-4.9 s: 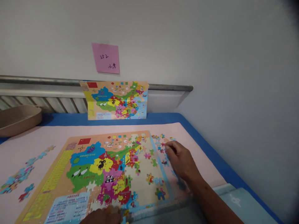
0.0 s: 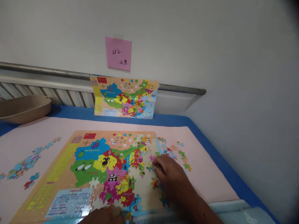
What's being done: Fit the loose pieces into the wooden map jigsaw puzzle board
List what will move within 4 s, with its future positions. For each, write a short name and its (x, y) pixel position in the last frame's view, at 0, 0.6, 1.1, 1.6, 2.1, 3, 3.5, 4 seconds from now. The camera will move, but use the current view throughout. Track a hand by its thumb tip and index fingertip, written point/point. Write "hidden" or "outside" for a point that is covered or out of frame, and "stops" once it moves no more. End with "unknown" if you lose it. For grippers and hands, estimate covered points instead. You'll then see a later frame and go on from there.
small blue and green jigsaw piece: (153, 165) (153, 168) (152, 171) (152, 171) (150, 171) stops
right hand: (156, 165)/(155, 169) (157, 168)/(154, 170) (155, 171)/(154, 172) (155, 172)/(154, 173) stops

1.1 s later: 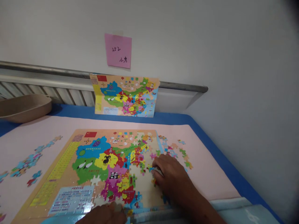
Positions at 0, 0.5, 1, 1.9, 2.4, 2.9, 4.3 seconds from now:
right hand: (156, 169)/(155, 170) (156, 170)/(155, 170) (155, 170)/(154, 170) (154, 170)/(154, 170) (154, 170)/(153, 170) (154, 171)/(152, 169) (160, 158)/(158, 160)

